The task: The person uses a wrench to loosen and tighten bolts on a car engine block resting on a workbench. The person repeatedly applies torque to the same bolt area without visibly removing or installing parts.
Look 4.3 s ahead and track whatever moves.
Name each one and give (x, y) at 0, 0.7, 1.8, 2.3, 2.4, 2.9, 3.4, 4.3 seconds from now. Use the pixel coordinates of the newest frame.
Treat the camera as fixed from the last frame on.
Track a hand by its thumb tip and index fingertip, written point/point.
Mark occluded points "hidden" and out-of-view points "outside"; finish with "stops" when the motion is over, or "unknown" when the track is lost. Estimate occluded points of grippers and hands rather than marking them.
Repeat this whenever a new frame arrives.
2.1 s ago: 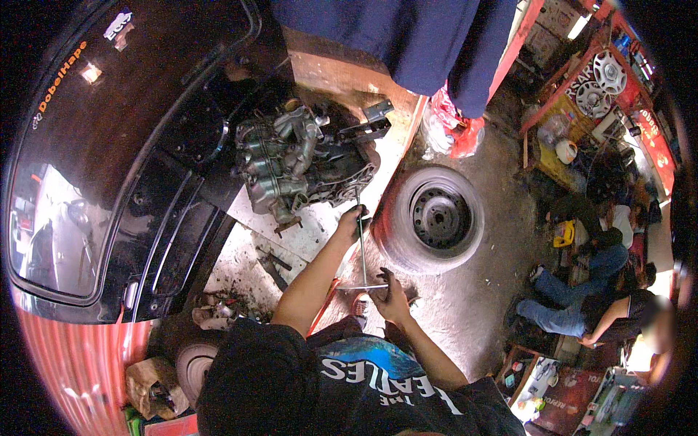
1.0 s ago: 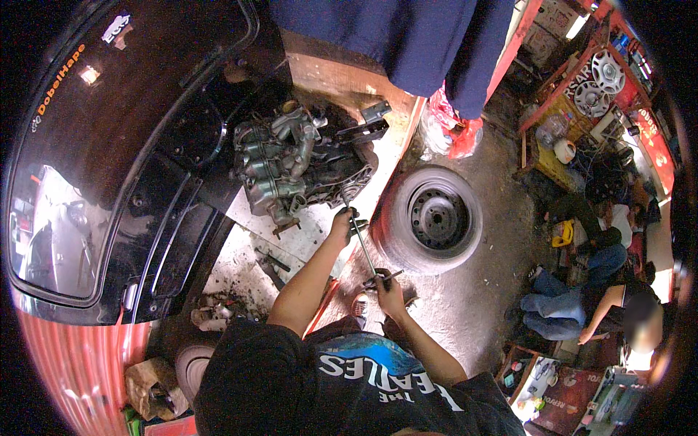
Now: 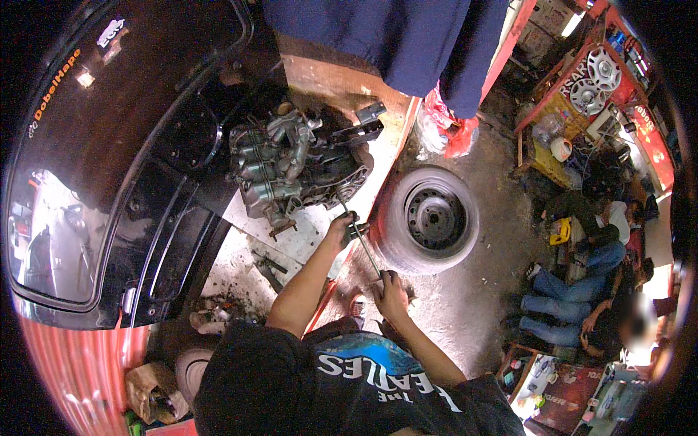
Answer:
metal T-handle socket wrench: (364, 246) (364, 246) (368, 247) (366, 248) (363, 246) (367, 244) (364, 244) (390, 273)
left hand: (353, 216)/(356, 214) (350, 214)/(352, 213) (352, 214)/(354, 214) (349, 212)/(351, 212) (349, 212)/(351, 212) (351, 211)/(352, 211) (351, 211)/(352, 212) (326, 237)/(323, 234)
right hand: (374, 288)/(386, 275) (387, 272)/(372, 279) (389, 289)/(398, 282) (382, 282)/(388, 279) (378, 278)/(381, 278) (387, 272)/(373, 276) (367, 284)/(379, 265) (403, 320)/(410, 301)

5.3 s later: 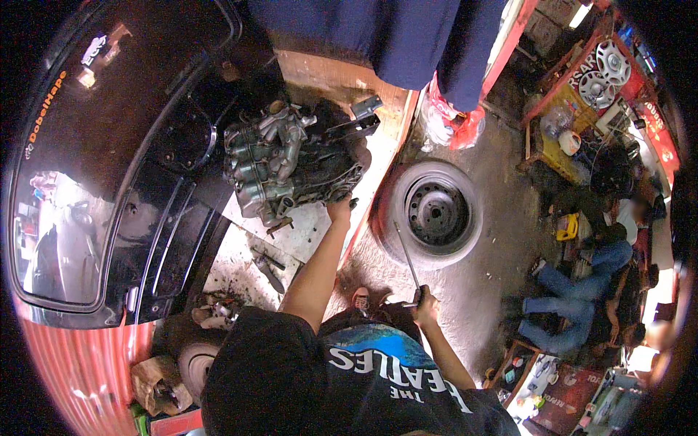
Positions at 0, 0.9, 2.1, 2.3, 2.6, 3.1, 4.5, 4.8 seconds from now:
metal T-handle socket wrench: (409, 263) (421, 262) (393, 239) (383, 230) (375, 223) (369, 225) (378, 230) (373, 231)
left hand: (348, 192)/(342, 192) (343, 187)/(327, 189) (347, 189)/(337, 180) (339, 180)/(334, 178) (335, 176)/(338, 175) (330, 180)/(332, 181) (369, 213)/(368, 210) (369, 217)/(370, 210)
right hand: (418, 295)/(420, 295) (432, 290)/(435, 290) (413, 272)/(416, 270) (404, 264)/(408, 262) (396, 256)/(400, 254) (387, 265)/(393, 258) (394, 278)/(408, 257) (396, 260)/(391, 263)

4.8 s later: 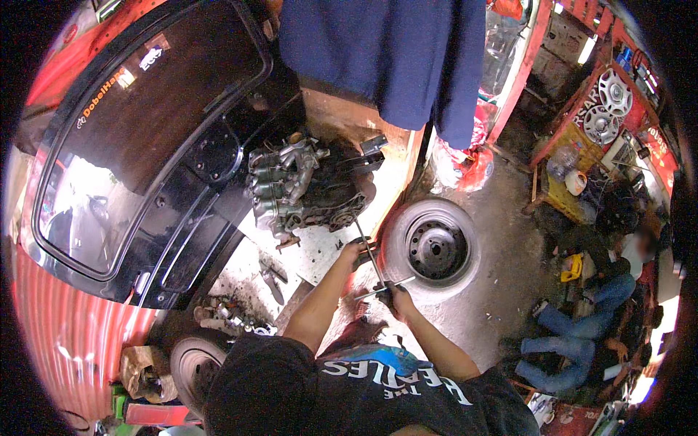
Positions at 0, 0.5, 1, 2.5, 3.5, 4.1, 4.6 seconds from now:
right hand: (389, 284)/(385, 288) (387, 281)/(383, 283) (385, 283)/(380, 286) (379, 293)/(376, 292) (387, 299)/(403, 290) (381, 299)/(396, 285) (387, 305)/(400, 298)

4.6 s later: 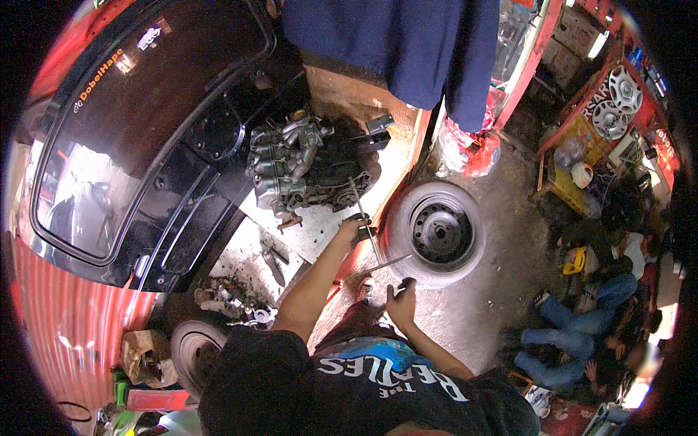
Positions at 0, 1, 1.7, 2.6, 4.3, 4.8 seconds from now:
right hand: (390, 288)/(404, 282) (387, 267)/(384, 270) (390, 267)/(381, 273) (379, 269)/(368, 271) (388, 253)/(376, 259) (388, 277)/(397, 261)

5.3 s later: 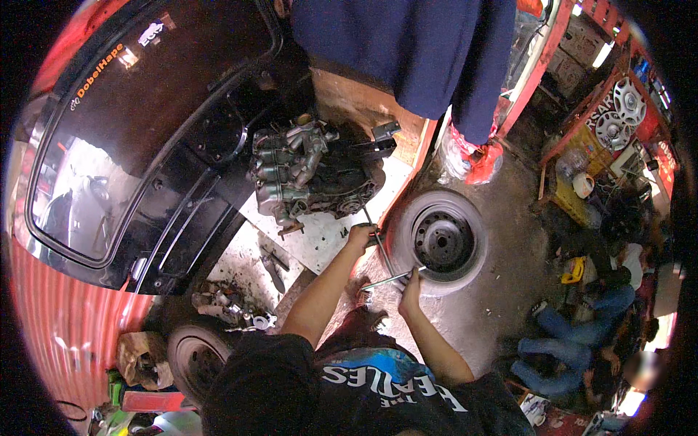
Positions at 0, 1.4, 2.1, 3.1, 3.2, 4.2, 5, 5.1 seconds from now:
metal T-handle socket wrench: (382, 247) (379, 244) (380, 242) (405, 279) (405, 276) (405, 255) (398, 265) (396, 265)
left hand: (376, 226)/(377, 226) (374, 226)/(375, 228) (375, 225)/(376, 226) (339, 241)/(340, 236) (340, 239)/(340, 235) (344, 221)/(342, 224) stops
right hand: (412, 266)/(413, 268) (398, 260)/(385, 268) (378, 272)/(392, 264) (413, 299)/(418, 308) (413, 298)/(418, 307) (414, 275)/(419, 285) (407, 287)/(412, 295) (403, 287)/(408, 294)

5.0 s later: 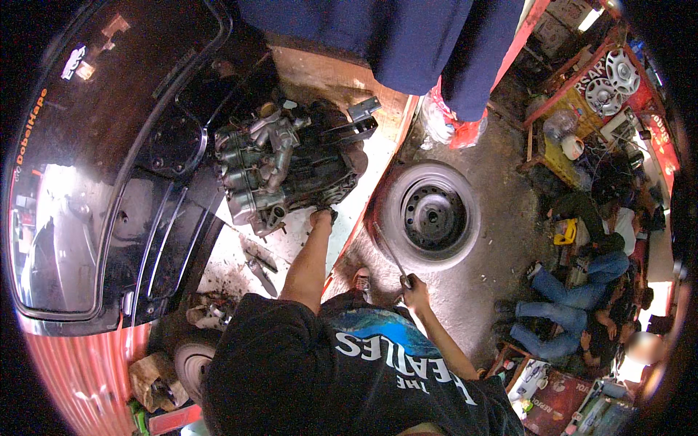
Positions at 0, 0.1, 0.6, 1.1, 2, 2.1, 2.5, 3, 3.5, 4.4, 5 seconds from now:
metal T-handle socket wrench: (390, 254) (388, 254) (365, 248) (356, 243) (351, 243) (353, 242) (353, 243) (354, 241) (354, 239) (358, 249) (355, 247)
left hand: (329, 209)/(324, 210) (331, 208)/(325, 209) (329, 208)/(327, 206) (326, 208)/(324, 205) (324, 208)/(323, 208) (324, 207)/(323, 207) (327, 207)/(321, 207) (326, 208)/(327, 206) (325, 208)/(325, 206) (347, 242)/(351, 239) (353, 239)/(355, 236)
right hand: (402, 277)/(408, 284) (399, 278)/(404, 283) (382, 277)/(384, 277) (372, 278)/(375, 268) (370, 272)/(370, 273) (371, 272)/(369, 274) (376, 269)/(370, 272) (379, 267)/(374, 267) (377, 268)/(374, 265) (374, 266)/(368, 270) (375, 294)/(390, 277)

